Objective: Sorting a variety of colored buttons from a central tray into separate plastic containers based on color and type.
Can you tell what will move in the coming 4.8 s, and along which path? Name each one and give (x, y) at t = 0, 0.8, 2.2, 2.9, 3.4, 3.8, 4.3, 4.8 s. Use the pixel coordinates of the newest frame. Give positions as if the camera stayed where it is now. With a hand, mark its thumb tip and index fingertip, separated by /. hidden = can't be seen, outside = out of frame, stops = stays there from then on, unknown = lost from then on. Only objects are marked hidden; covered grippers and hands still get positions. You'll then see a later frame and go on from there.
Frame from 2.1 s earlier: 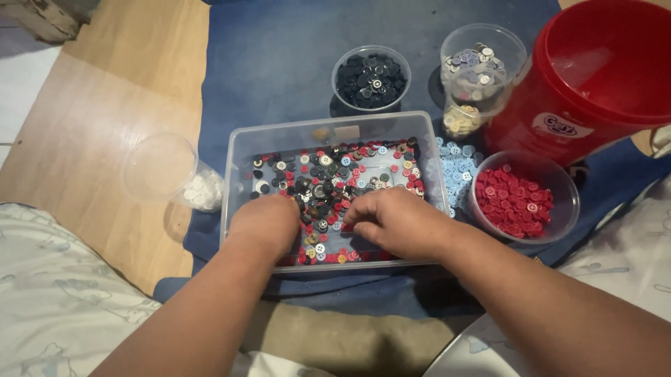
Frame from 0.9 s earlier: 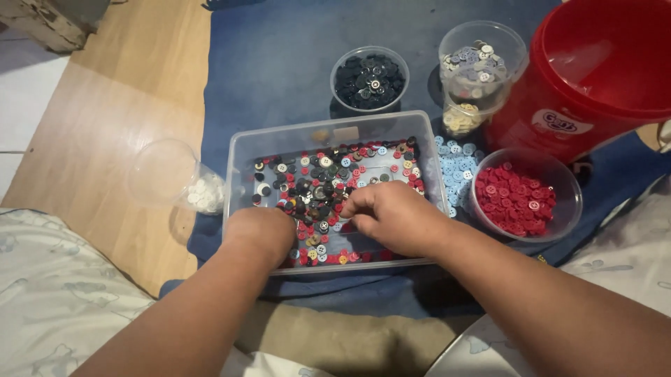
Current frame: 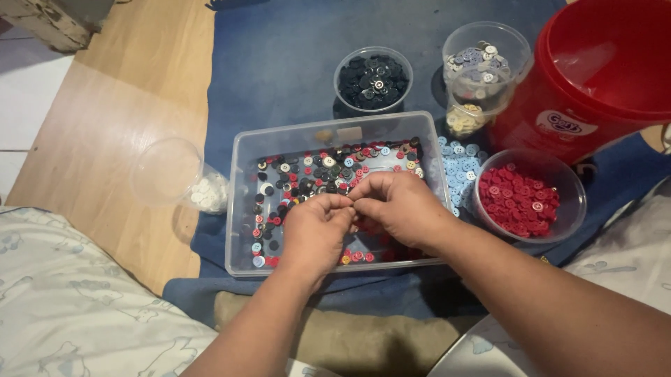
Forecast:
cream four-hole button: hidden hidden (352, 214) (347, 210) (330, 197) (299, 184) (362, 199) hidden
left hand: (351, 215)/(353, 205) (347, 202)/(349, 203) (345, 210)/(338, 194) (343, 207)/(338, 200) (325, 194)/(323, 186) (290, 184)/(282, 175) (356, 205)/(351, 191) (371, 220)/(369, 208)
right hand: (360, 207)/(351, 203) (360, 209)/(342, 192) (360, 222)/(350, 213) (361, 223)/(356, 211) (364, 219)/(354, 209) (367, 217)/(356, 207) (371, 203)/(367, 198) (489, 107)/(501, 96)

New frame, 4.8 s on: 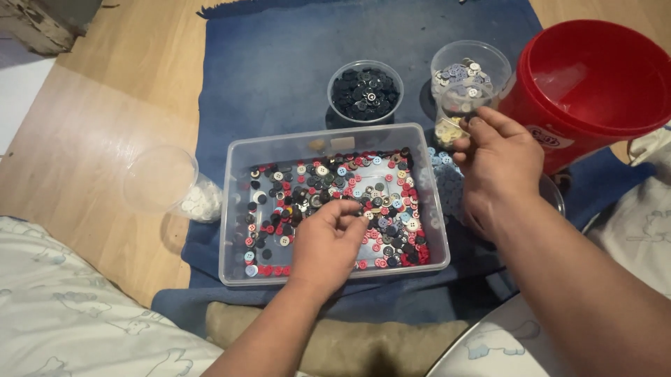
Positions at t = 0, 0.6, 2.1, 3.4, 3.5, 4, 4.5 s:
left hand: (362, 227)/(360, 215) (362, 230)/(362, 219) (336, 237)/(326, 222) (328, 247)/(332, 237) (330, 249)/(331, 235) (333, 257)/(333, 246) (333, 236)/(335, 232)
right hand: (475, 119)/(486, 108) (414, 130)/(416, 117) (361, 205)/(368, 175) (345, 251)/(335, 244) (349, 254)/(339, 242) (364, 258)/(347, 238) (352, 231)/(342, 222)

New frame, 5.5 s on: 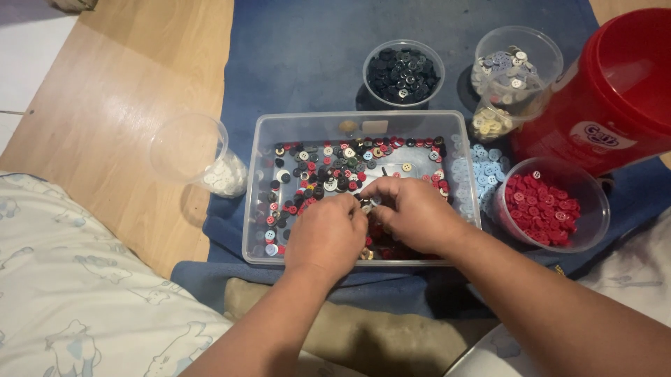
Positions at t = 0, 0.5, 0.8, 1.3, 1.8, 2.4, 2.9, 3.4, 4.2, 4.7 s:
right hand: (380, 214)/(365, 202) (374, 216)/(360, 211) (373, 214)/(360, 207) (373, 205)/(362, 198) (374, 205)/(362, 198) (370, 208)/(364, 200) (368, 203)/(362, 196) (374, 217)/(364, 200) (375, 222)/(365, 202) (372, 215)/(366, 199)

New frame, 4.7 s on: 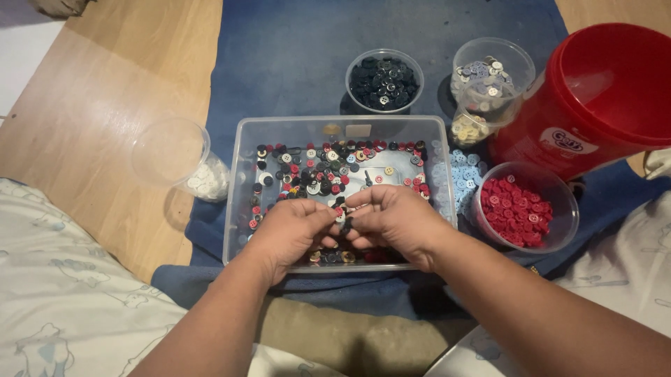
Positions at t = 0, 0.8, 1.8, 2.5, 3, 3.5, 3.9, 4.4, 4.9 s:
left hand: (332, 214)/(337, 219) (331, 215)/(337, 220) (185, 156)/(180, 145) (352, 217)/(349, 207) (282, 211)/(287, 199) (321, 229)/(322, 218) (316, 210)/(318, 212) (313, 205)/(315, 202) (326, 215)/(328, 211)
right hand: (355, 221)/(349, 205) (355, 217)/(347, 212) (377, 198)/(366, 192) (494, 115)/(518, 104) (442, 129)/(446, 116) (382, 214)/(373, 209) (381, 219)/(370, 217) (355, 206)/(357, 207) (343, 213)/(337, 209)

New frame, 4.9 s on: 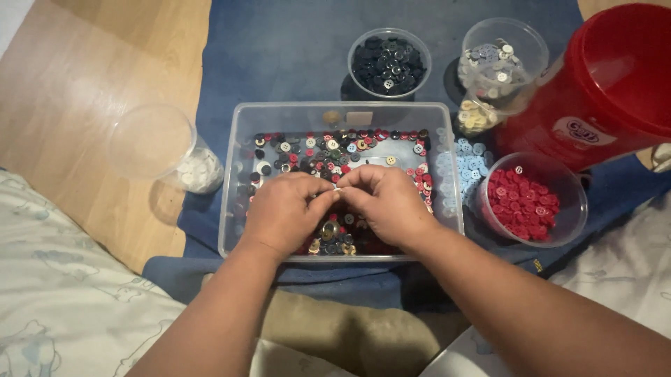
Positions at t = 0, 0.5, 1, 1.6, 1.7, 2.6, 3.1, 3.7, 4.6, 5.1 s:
small white button: (337, 188) (170, 132) hidden hidden hidden hidden hidden hidden hidden hidden
pale grey button: hidden hidden hidden hidden hidden hidden hidden hidden (370, 171) (451, 110)
left hand: (328, 197)/(330, 193) (164, 138)/(163, 138) (280, 158)/(278, 159) (309, 180)/(309, 173) (309, 184)/(310, 178) (297, 158)/(299, 152) (303, 142)/(307, 142) (320, 157)/(319, 159) (364, 177)/(365, 189) (381, 189)/(380, 195)
right hand: (345, 195)/(339, 191) (366, 183)/(351, 167) (328, 158)/(323, 152) (317, 168)/(310, 165) (318, 177)/(310, 174) (385, 180)/(376, 170) (384, 189)/(375, 183) (380, 191)/(370, 185) (380, 180)/(375, 182) (455, 117)/(453, 120)

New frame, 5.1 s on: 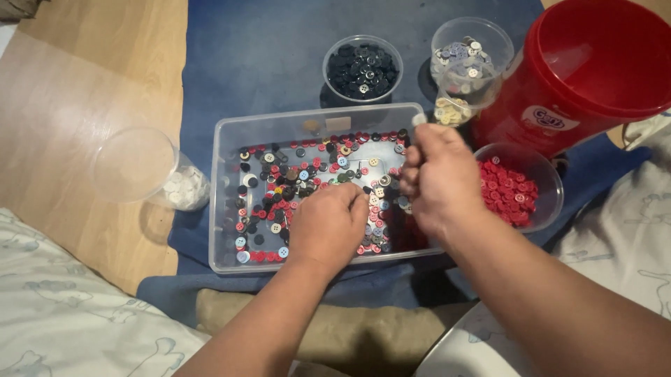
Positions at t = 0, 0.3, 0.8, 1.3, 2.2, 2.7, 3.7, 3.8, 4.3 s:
pale grey button: (419, 120) (470, 95) hidden hidden hidden hidden hidden hidden hidden
left hand: (361, 200)/(361, 206) (361, 203)/(360, 210) (359, 208)/(357, 212) (330, 196)/(331, 193) (283, 182)/(289, 180) (300, 177)/(294, 176) (304, 199)/(307, 195) (306, 197)/(306, 193) (275, 207)/(273, 211)
right hand: (424, 127)/(423, 130) (479, 100)/(482, 108) (482, 63)/(474, 71) (444, 81)/(441, 76) (351, 216)/(344, 212) (336, 167)/(333, 173) (329, 188)/(332, 183) (337, 198)/(331, 195) (340, 224)/(343, 219)

